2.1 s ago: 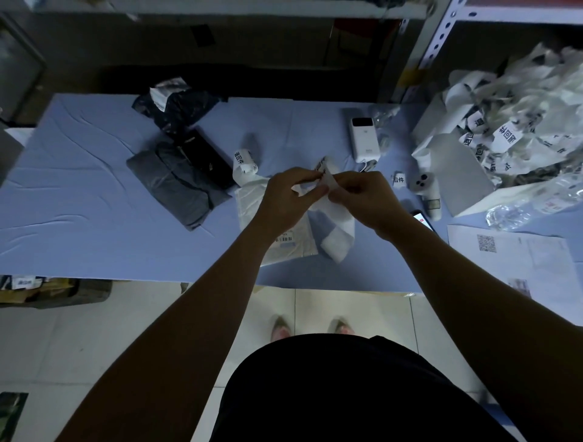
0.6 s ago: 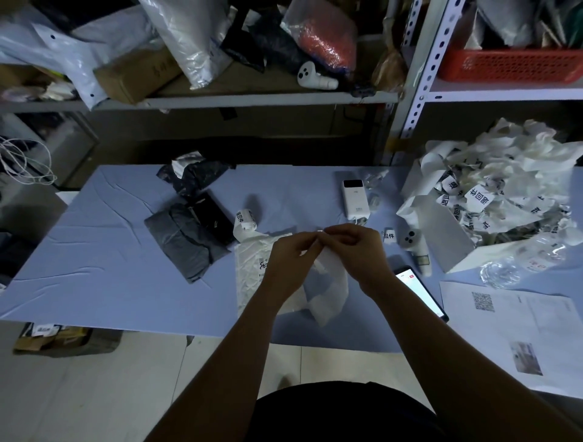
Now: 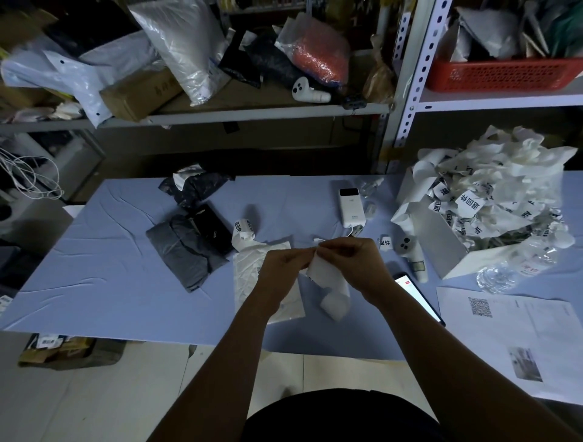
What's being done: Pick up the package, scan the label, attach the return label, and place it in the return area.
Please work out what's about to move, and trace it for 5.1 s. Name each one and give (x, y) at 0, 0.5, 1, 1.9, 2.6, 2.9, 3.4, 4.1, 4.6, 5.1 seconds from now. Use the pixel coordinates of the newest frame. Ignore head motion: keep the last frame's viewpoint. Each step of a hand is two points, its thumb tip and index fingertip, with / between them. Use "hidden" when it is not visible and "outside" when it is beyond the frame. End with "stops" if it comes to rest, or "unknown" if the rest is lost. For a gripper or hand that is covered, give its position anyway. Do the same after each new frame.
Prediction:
strip of return labels: (328, 275) (334, 274) (336, 271) (332, 274) (345, 281) (338, 271) (334, 248) (341, 262) (335, 261) (324, 268)
left hand: (310, 252)/(317, 247) (324, 251)/(325, 242) (315, 247)/(316, 238) (314, 248)/(319, 243) (321, 255)/(318, 258) (314, 250)/(313, 249) (319, 233)/(301, 217) (320, 236)/(318, 230) (316, 239)/(318, 239) (317, 241)/(318, 239)
right hand: (320, 250)/(320, 245) (324, 244)/(322, 240) (331, 249)/(324, 246) (322, 249)/(324, 241) (324, 249)/(325, 246) (329, 248)/(327, 241) (344, 223)/(337, 208) (331, 228)/(336, 220) (329, 237)/(328, 227) (327, 242)/(322, 231)

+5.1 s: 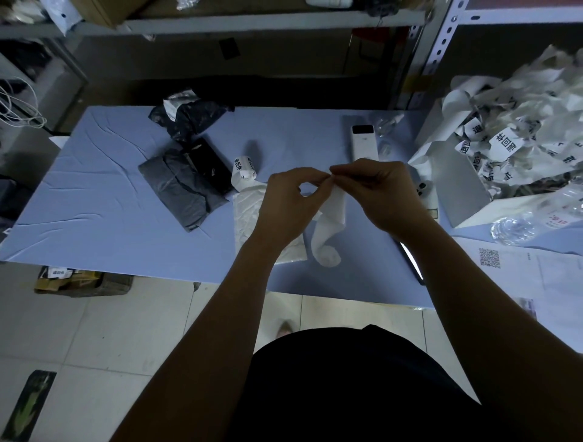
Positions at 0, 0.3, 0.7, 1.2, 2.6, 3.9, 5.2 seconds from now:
strip of return labels: (332, 211) (332, 207) (335, 211) (329, 212) (336, 221) (348, 205) (348, 205)
return label sticker: hidden hidden hidden (344, 177) (333, 188) (284, 180) (263, 239)
left hand: (327, 179)/(328, 178) (323, 180)/(330, 181) (322, 181)/(329, 181) (330, 181)/(327, 179) (333, 187)/(336, 176) (276, 186)/(273, 178) (257, 244)/(235, 236)
right hand: (339, 181)/(334, 168) (337, 183)/(332, 173) (342, 180)/(334, 171) (354, 172)/(350, 158) (336, 186)/(332, 181) (356, 195)/(362, 168) (276, 242)/(299, 229)

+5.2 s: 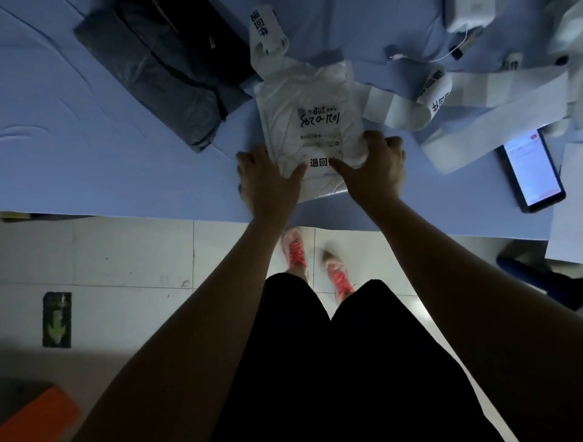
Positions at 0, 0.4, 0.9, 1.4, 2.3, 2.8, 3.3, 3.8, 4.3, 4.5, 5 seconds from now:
white padded mailer: (311, 128) (294, 182) (52, 282) outside outside outside outside stops
return label sticker: (322, 162) (294, 202) (125, 280) outside outside (0, 160) (3, 160) (3, 160) (3, 160) (3, 160) hidden
left hand: (305, 166)/(268, 155) (265, 212)/(256, 200) (141, 256)/(156, 257) outside outside outside outside outside outside (1, 114)/(1, 70) (154, 76)/(142, 72)
right hand: (331, 162)/(362, 140) (331, 198)/(326, 189) (126, 259)/(93, 256) outside outside (7, 165)/(13, 147) outside outside outside (64, 138)/(93, 96) (159, 98)/(195, 52)

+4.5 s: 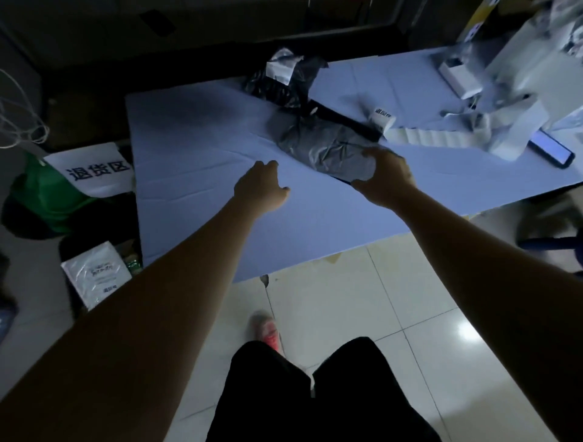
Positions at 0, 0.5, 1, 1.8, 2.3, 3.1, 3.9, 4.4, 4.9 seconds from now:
gray plastic mailer: (324, 146) (319, 157) (328, 151) (488, 165) (480, 157) (512, 112) (523, 96) (538, 91) (487, 152)
smartphone: (551, 148) (551, 148) (551, 148) (551, 148) (551, 138) (556, 131) outside outside (558, 147)
left hand: (288, 186)/(272, 165) (345, 150)/(328, 152) (361, 150)/(339, 145) (518, 168)/(496, 179) (508, 161)/(490, 149) (523, 127)/(516, 108) (515, 112)/(512, 91) (514, 113)/(518, 90) (476, 165)/(450, 165)
right hand: (356, 180)/(364, 154) (344, 163)/(350, 136) (370, 156)/(367, 130) (536, 174)/(514, 169) (544, 154)/(557, 126) (548, 131)/(544, 115) outside/(577, 108) outside/(581, 104) (546, 154)/(541, 133)

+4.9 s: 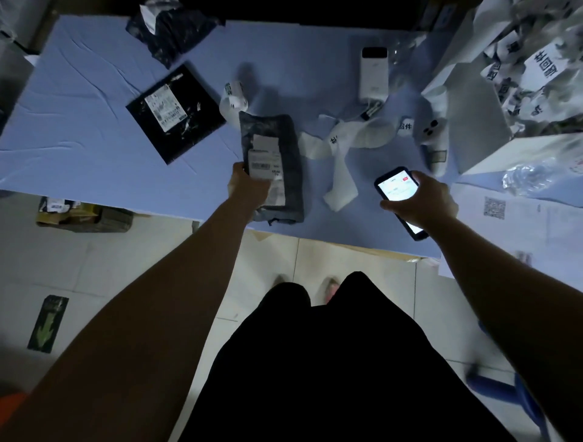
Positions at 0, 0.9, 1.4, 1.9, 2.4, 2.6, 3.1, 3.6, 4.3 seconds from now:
strip of return labels: (341, 141) (357, 157) (350, 141) (330, 129) (346, 137) (344, 133) (344, 131) (330, 138) (346, 134)
return label sticker: hidden hidden hidden (315, 94) (338, 71) (340, 68) (322, 69) (296, 73) (261, 143)
left hand: (270, 180)/(250, 169) (361, 166)/(354, 153) (355, 173)/(348, 148) (301, 76)/(304, 62) (324, 70)/(326, 64) (326, 67)/(327, 60) (315, 66)/(317, 81) (282, 72)/(279, 78) (249, 143)/(256, 143)
right hand: (381, 204)/(407, 177) (365, 144)/(370, 144) (364, 116)/(357, 109) (319, 120)/(313, 100) (330, 88)/(325, 76) (331, 84)/(326, 70) (339, 82)/(337, 91) (329, 74)/(339, 85) (270, 143)/(267, 142)

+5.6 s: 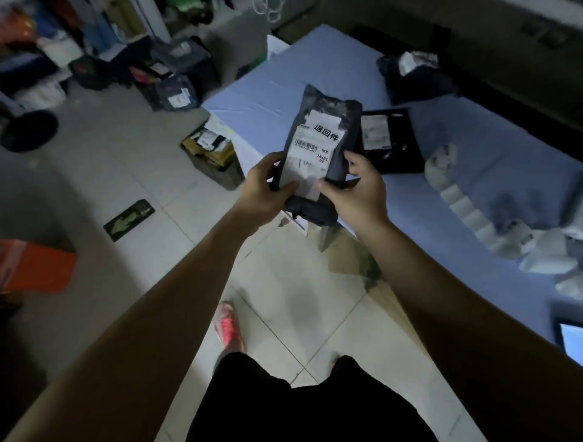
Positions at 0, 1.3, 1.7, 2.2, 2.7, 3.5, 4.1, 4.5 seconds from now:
gray plastic mailer: (317, 155) (210, 103) (224, 126) (217, 131) (217, 131) (217, 131) hidden hidden
return label sticker: (327, 132) (210, 95) (223, 124) (186, 83) hidden hidden hidden hidden
flat glossy black package: (387, 140) (387, 140) (387, 140) (387, 140) (387, 140) (387, 140) (376, 142) (398, 124)
left hand: (295, 183)/(292, 159) (195, 110)/(196, 103) (206, 133)/(209, 129) (183, 79)/(191, 69) (182, 2)/outside (314, 124)/(310, 119) (367, 138)/(357, 138) (390, 125)/(390, 107)
right hand: (316, 181)/(342, 152) (200, 110)/(212, 104) (211, 138)/(222, 133) (195, 88)/(208, 87) (199, 24)/(222, 14) (343, 135)/(365, 132) (373, 143)/(406, 140) (414, 135)/(435, 130)

